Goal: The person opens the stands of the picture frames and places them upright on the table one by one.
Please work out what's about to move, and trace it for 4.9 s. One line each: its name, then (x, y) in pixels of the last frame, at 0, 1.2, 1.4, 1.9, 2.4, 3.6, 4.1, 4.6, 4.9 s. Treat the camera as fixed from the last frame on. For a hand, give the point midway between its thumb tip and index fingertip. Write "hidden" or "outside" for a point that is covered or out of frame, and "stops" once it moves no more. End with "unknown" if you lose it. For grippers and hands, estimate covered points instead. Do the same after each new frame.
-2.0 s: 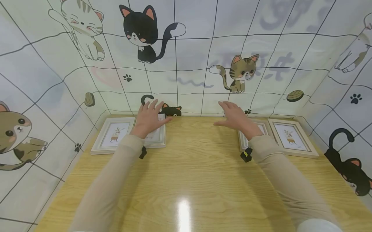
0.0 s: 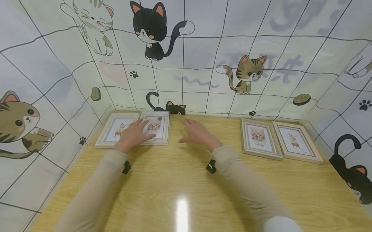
left hand: (153, 127) (147, 130) (147, 129) (148, 131) (148, 136) (144, 140) (143, 136) (145, 137) (146, 138)
right hand: (182, 131) (168, 135) (168, 135) (170, 134) (173, 133) (177, 135) (178, 132) (180, 132) (181, 133)

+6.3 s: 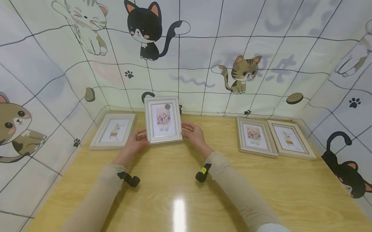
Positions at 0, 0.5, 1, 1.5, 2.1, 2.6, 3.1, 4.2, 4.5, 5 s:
white picture frame with pink flower print: (163, 120) (165, 118) (167, 117) (170, 118) (173, 122) (173, 124) (175, 125) (181, 129) stops
left hand: (150, 136) (152, 135) (155, 135) (157, 137) (161, 139) (165, 141) (167, 142) (174, 148) stops
right hand: (184, 128) (185, 127) (188, 125) (189, 125) (190, 125) stops

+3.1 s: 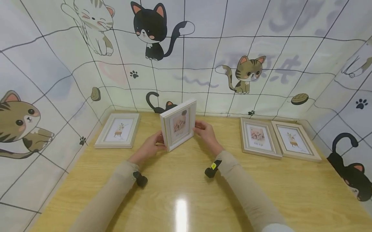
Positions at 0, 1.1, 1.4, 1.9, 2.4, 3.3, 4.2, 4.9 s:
white picture frame with pink flower print: (179, 124) (185, 128) (185, 128) (185, 129) (186, 129) (186, 128) (188, 129) (191, 128)
left hand: (170, 142) (177, 147) (177, 148) (177, 148) (176, 149) (177, 149) (179, 149) (184, 151)
right hand: (196, 126) (197, 126) (196, 126) (195, 126) (199, 128) (181, 133) (181, 132) (185, 132)

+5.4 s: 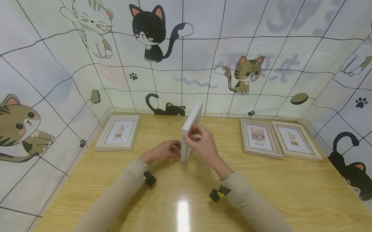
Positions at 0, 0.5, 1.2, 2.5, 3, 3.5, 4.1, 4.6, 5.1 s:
left hand: (184, 153) (188, 149) (190, 149) (183, 144) (181, 143) (177, 141) (180, 147) (184, 154) (185, 154)

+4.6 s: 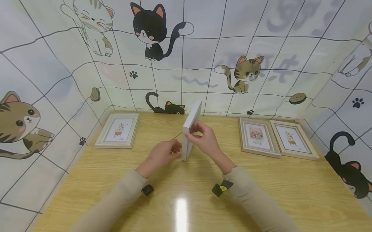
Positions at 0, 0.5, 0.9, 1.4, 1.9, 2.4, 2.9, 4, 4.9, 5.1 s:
white picture frame with pink flower print: (191, 130) (189, 129) (189, 128) (188, 129) (190, 129) (191, 129) (191, 129) (192, 115) (192, 111) (192, 111)
left hand: (183, 152) (184, 153) (184, 151) (183, 149) (182, 151) (182, 152) (182, 152) (176, 129) (183, 121) (183, 123)
right hand: (189, 131) (187, 130) (186, 130) (196, 122) (206, 123) (200, 129) (197, 131) (205, 122) stops

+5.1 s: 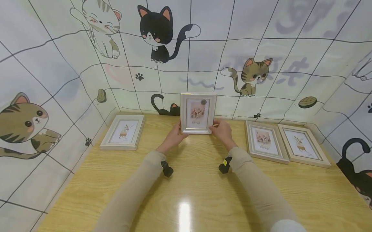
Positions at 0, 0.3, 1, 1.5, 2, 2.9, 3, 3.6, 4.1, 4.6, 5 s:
white picture frame with deer print: (123, 132) (123, 132) (123, 132) (123, 132) (123, 132) (123, 132) (124, 132) (133, 132) stops
left hand: (188, 125) (186, 127) (173, 124) (150, 124) (129, 130) (109, 136) (109, 137) (119, 147) (122, 148) (120, 145) (120, 145)
right hand: (213, 126) (212, 126) (215, 125) (199, 130) (178, 141) (162, 143) (161, 143) (156, 140) stops

